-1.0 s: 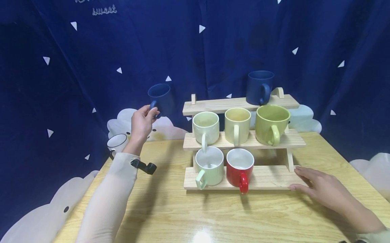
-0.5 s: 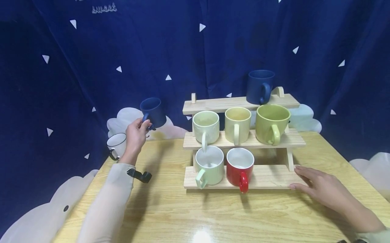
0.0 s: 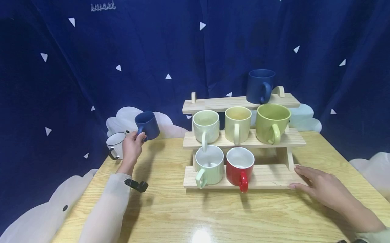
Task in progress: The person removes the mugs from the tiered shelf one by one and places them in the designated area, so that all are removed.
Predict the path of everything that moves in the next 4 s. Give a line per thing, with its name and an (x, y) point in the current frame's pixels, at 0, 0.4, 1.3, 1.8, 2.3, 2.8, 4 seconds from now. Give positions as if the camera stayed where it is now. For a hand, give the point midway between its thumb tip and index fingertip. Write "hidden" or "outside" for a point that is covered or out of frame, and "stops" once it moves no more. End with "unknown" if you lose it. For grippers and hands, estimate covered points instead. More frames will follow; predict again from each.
dark blue mug: (147, 126) (144, 133) (140, 142) stops
left hand: (146, 132) (143, 140) (138, 149) (138, 150) (139, 150) (135, 150) (143, 130)

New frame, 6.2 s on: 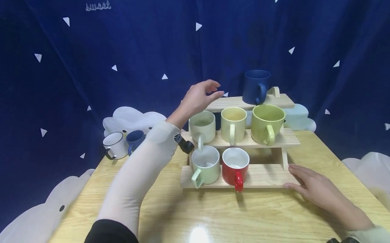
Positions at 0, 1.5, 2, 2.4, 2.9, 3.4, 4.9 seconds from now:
left hand: (223, 90) (262, 90) (263, 94) (254, 92) (246, 87) (246, 87) (248, 90)

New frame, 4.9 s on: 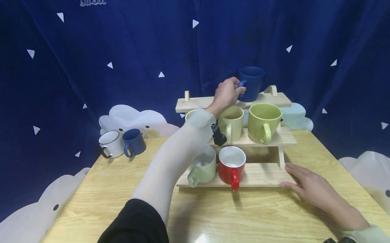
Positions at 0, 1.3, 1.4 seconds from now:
dark blue mug: (250, 84) (227, 71) (223, 71)
left hand: (245, 88) (219, 80) (217, 80)

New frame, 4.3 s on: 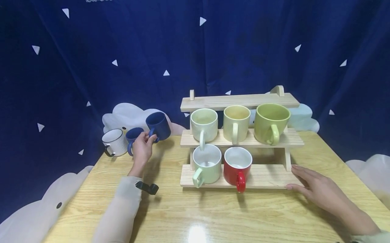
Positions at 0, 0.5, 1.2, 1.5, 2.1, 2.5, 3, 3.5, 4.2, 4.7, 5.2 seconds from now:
dark blue mug: (158, 126) (158, 133) (159, 137) (159, 137) (163, 132) stops
left hand: (156, 135) (156, 141) (157, 144) (158, 145) (158, 145) (158, 145) (156, 139) (163, 137) (182, 134) (199, 138) (203, 140)

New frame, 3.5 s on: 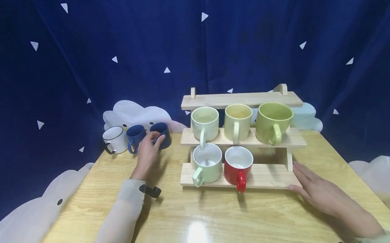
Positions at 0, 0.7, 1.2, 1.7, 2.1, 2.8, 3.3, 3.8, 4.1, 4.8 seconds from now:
pale cream mug with round handle: (205, 124) (205, 124) (205, 124) (205, 124) (205, 124) (204, 125) (204, 125) (203, 125) (195, 122) (167, 125)
left hand: (164, 135) (182, 132) (200, 137) (204, 139) (197, 136) (195, 136) (196, 136) (189, 134) (180, 133) (152, 139)

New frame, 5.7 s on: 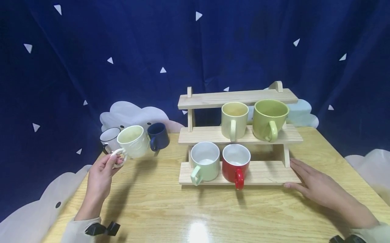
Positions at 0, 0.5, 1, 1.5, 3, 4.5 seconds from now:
pale cream mug with round handle: (133, 142) (120, 155) (108, 160) (97, 164) stops
left hand: (121, 155) (108, 169) (97, 175) (86, 179) (87, 182) (103, 162)

